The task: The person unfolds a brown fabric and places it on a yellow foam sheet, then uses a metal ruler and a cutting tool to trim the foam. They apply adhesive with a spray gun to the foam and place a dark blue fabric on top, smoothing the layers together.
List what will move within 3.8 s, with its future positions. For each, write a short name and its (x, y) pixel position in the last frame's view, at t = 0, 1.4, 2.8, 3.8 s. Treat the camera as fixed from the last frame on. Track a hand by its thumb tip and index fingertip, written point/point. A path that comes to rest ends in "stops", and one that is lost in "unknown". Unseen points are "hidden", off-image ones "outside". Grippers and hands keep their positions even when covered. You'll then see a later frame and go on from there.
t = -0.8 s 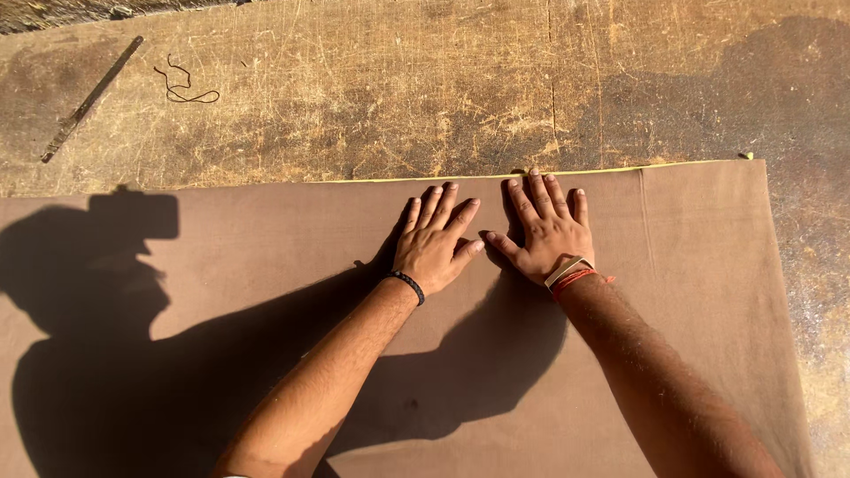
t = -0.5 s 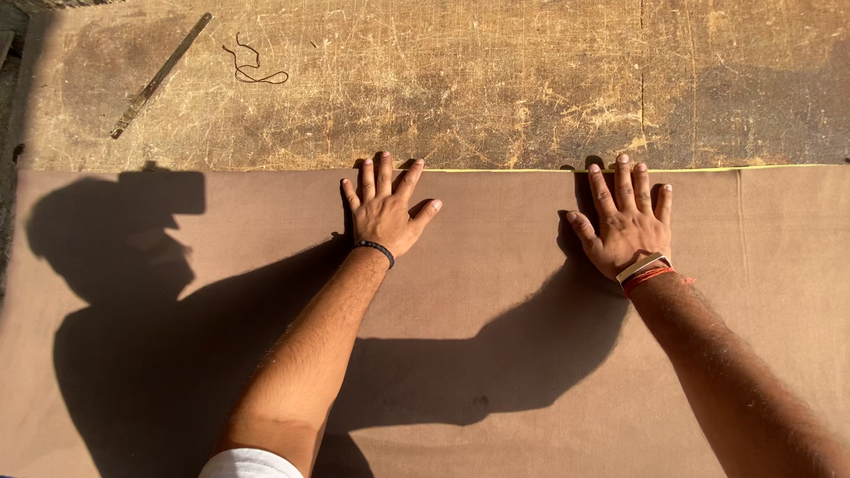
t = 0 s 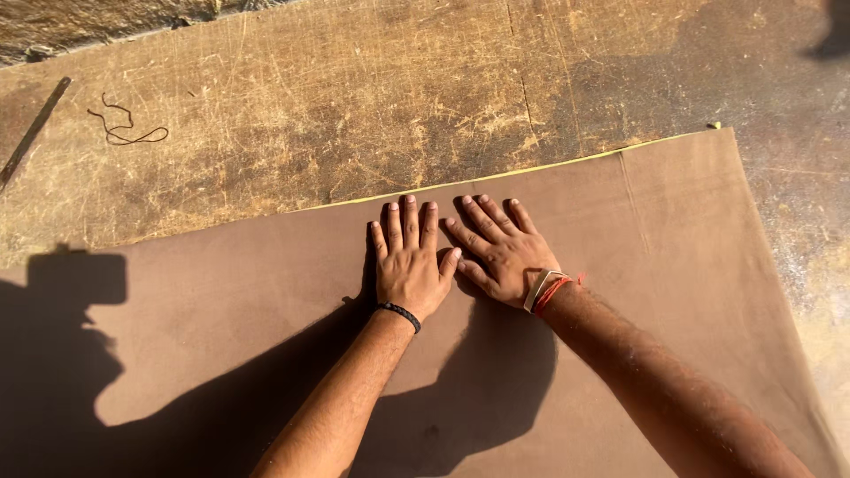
brown fabric sheet: (405, 385) (348, 344) (394, 378) (316, 313)
left hand: (452, 247)/(424, 201) (551, 430)/(539, 368) (402, 223)/(381, 185) (463, 392)/(467, 342)
right hand: (471, 254)/(469, 199) (666, 395)/(729, 372) (511, 228)/(535, 173) (516, 427)/(574, 402)

